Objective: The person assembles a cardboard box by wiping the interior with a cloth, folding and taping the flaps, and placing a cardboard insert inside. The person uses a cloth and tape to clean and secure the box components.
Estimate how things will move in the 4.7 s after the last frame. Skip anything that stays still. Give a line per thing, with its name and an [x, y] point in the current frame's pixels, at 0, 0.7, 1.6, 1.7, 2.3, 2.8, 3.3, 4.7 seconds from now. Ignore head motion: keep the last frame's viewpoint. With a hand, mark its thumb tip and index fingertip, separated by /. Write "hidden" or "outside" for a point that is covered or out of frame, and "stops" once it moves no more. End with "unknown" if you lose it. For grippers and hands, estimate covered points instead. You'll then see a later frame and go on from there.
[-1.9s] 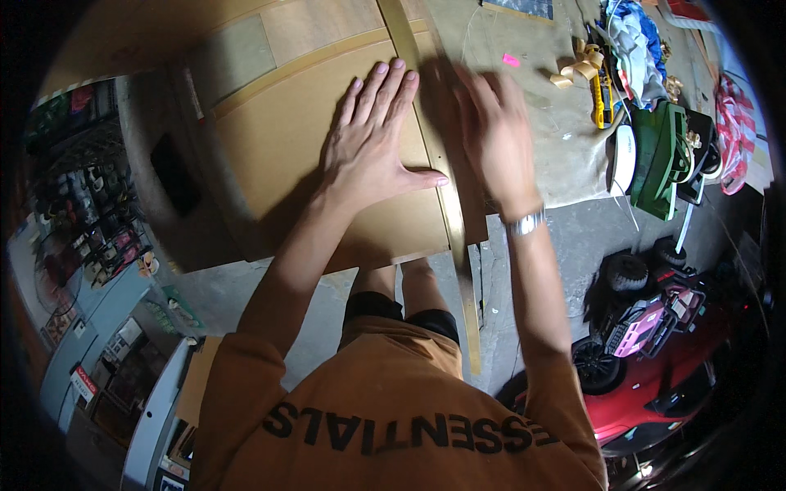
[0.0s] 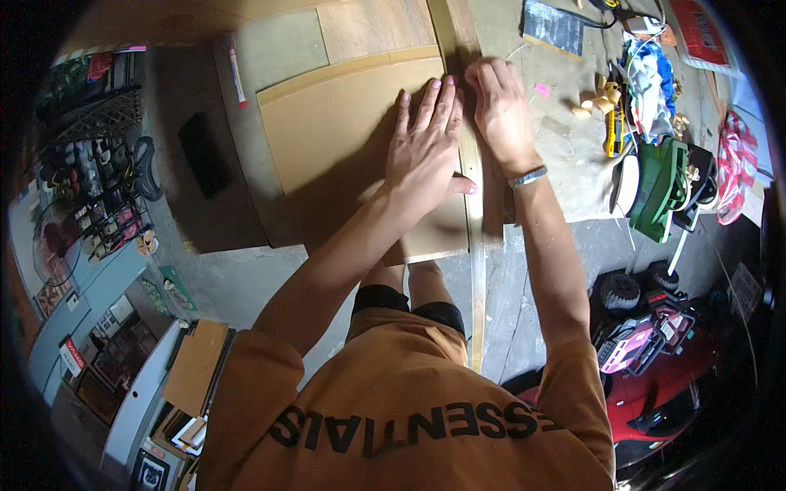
brown cardboard sheet: [362, 160] [363, 151] [366, 147] [367, 143] [371, 152] [365, 152] [368, 150] [372, 148]
long brass-colored straightedge: [469, 153] [458, 125] [456, 154] [453, 152] [460, 159] [466, 160] [467, 156] [462, 154]
tan paper strip: [470, 104] [470, 179] [513, 310] [569, 252] [613, 111] stops
short tan paper scrap: hidden hidden hidden hidden hidden hidden [488, 209] [554, 240]
left hand: [469, 188]/[452, 98] [452, 161]/[453, 81] [460, 171]/[448, 77] stops
right hand: [473, 82]/[470, 70] [466, 224]/[466, 225] [554, 295]/[560, 290] [604, 226]/[615, 209] [517, 191]/[512, 152] [503, 224]/[491, 197] [495, 209]/[490, 199] [565, 241]/[559, 233]

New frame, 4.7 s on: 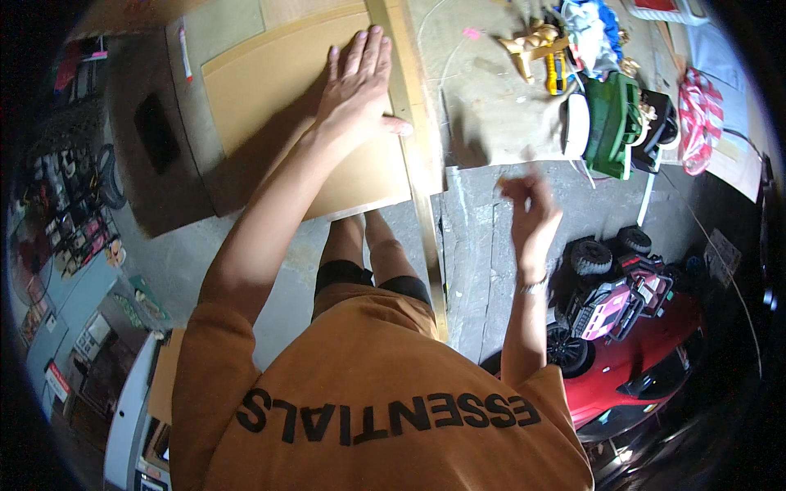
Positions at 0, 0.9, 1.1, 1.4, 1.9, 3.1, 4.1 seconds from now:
brown cardboard sheet: [309, 113] [314, 120] [311, 119] [293, 136] [298, 117] [305, 109] [303, 108]
long brass-colored straightedge: [403, 115] [401, 83] [399, 88] [427, 69] [413, 79] [405, 119] [411, 113]
left hand: [400, 125]/[383, 38] [230, 126]/[221, 126] [236, 115]/[235, 115] [202, 164]/[222, 148] [297, 205]/[304, 195] [405, 129]/[384, 36] [411, 131]/[388, 36]
right hand: [518, 188]/[509, 178] [473, 192]/[486, 183] [410, 232]/[429, 238] [442, 236]/[455, 255] [425, 242]/[435, 258] [417, 229]/[434, 232] [407, 15]/[401, 2]

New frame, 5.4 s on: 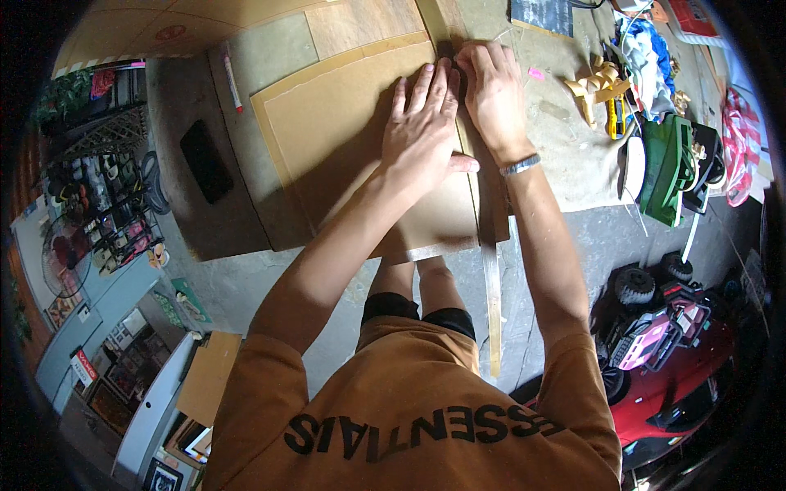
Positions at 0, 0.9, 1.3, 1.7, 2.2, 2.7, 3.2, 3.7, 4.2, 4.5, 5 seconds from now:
brown cardboard sheet: [366, 150] [366, 149] [364, 145] [366, 150] [374, 153] [380, 149] [338, 177] [350, 160] [379, 155] [364, 149] [360, 147]
long brass-colored straightedge: [472, 150] [466, 147] [464, 148] [461, 147] [462, 128] [460, 112] [495, 101] [462, 111] [456, 145] [461, 150] [461, 151]
tan paper strip: [462, 71] [475, 225] [474, 271] [491, 370] [600, 77] [610, 68] hidden hidden hidden hidden hidden
left hand: [468, 165]/[448, 85] [465, 157]/[448, 67] [463, 158]/[445, 65] [462, 155]/[446, 65] [307, 141]/[270, 131] [329, 95]/[306, 62] [259, 165]/[275, 146] [311, 207]/[314, 191] [277, 197]/[231, 181] [458, 167]/[437, 87] [467, 168]/[449, 71]
right hand: [463, 63]/[464, 56] [473, 296]/[474, 296] [474, 348]/[473, 352] [515, 366]/[510, 364] [652, 92]/[674, 70] [473, 278]/[495, 275] [502, 300]/[513, 321] [472, 289]/[483, 300] [469, 274]/[480, 280] [471, 274]/[484, 283] [498, 259]/[513, 250]

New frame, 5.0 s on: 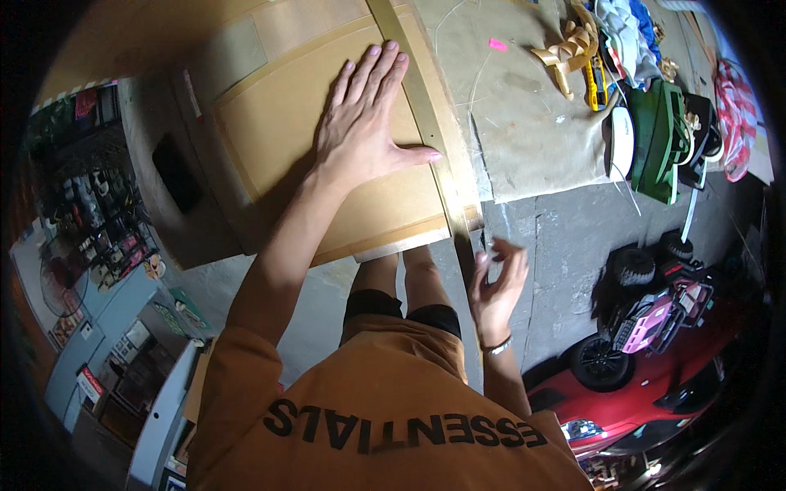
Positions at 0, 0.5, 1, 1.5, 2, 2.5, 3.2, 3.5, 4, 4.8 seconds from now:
long brass-colored straightedge: [431, 137] [438, 136] [443, 135] [440, 133] [443, 131] [430, 106] [427, 127] [425, 124] [433, 131] [435, 132]
tan paper strip: hidden hidden hidden hidden [413, 37] [435, 129] [477, 346] [535, 142] [565, 49] [565, 49]
left hand: [433, 154]/[401, 53] [438, 155]/[403, 56] [439, 156]/[406, 56] [445, 157]/[407, 61] [443, 157]/[405, 63] [413, 148]/[407, 55] [433, 148]/[399, 50] stops
right hand: [475, 249]/[492, 238] [420, 33]/[404, 8] [420, 27]/[414, 16] [426, 20]/[420, 10] [422, 31]/[416, 26] [448, 170]/[445, 167] [498, 338]/[498, 326] [550, 131]/[549, 116] [481, 161]/[452, 126] [468, 155]/[462, 143]

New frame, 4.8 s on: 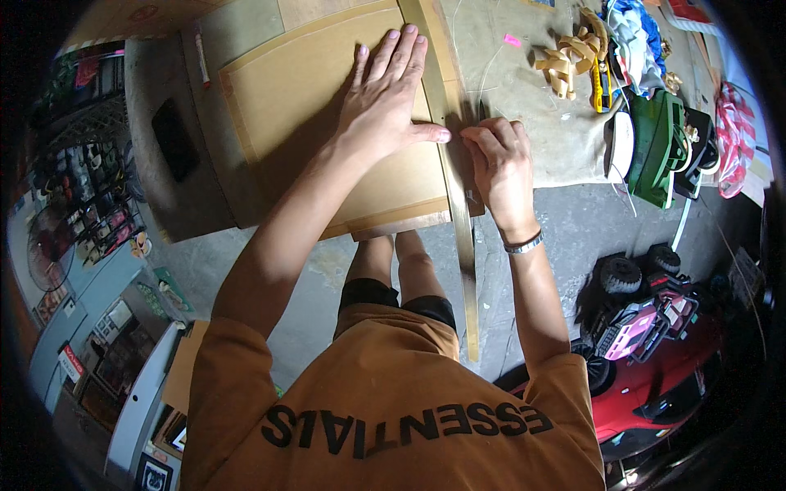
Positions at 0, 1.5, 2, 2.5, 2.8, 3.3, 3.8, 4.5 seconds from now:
brown cardboard sheet: [329, 123] hidden [355, 112] [355, 112] [355, 112] [355, 112] [355, 112] [347, 122]
long brass-colored straightedge: [440, 120] hidden [425, 83] [456, 34] [637, 56] [738, 149] [690, 111] [708, 110]
right hand: [473, 143]/[469, 130] [600, 88]/[605, 51] [443, 262]/[470, 260] [480, 291]/[493, 299] [547, 304]/[549, 321] [675, 248]/[672, 260] [650, 196]/[650, 206] [622, 76]/[639, 67]

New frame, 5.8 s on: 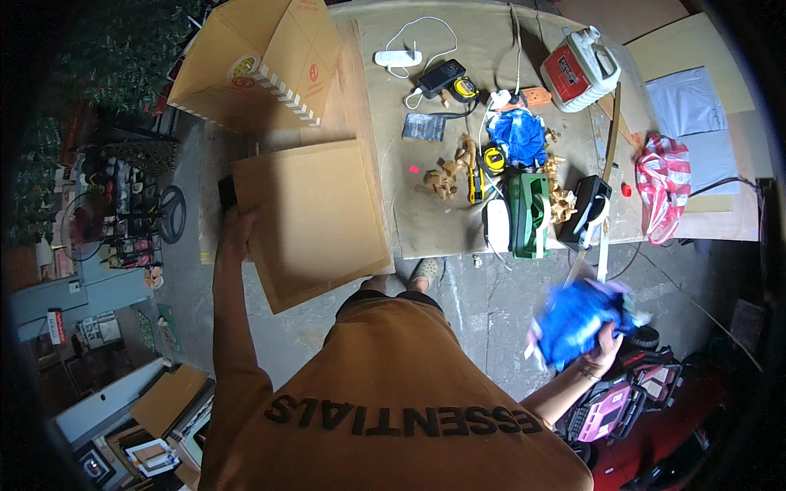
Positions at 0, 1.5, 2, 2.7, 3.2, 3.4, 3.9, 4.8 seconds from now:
brown cardboard sheet: [312, 221] [231, 351] [230, 354] [244, 383] [183, 336] [193, 333] [258, 292] [224, 346]
blue and white cloth: [580, 322] [239, 347] [250, 344] [194, 364] [441, 213] [346, 212] [288, 280] [251, 338]
left hand: [263, 205]/[260, 198] [233, 351]/[231, 346] [230, 349]/[229, 342] [232, 352]/[225, 342] [175, 334]/[169, 313] [184, 333]/[178, 305] [201, 370]/[148, 333] [229, 331]/[224, 323]
right hand: [580, 309]/[582, 298] [228, 347]/[244, 332] [231, 344]/[242, 328] [205, 358]/[210, 338] [453, 189]/[423, 170] [336, 187]/[315, 184] [267, 278]/[280, 261] [232, 336]/[246, 318]

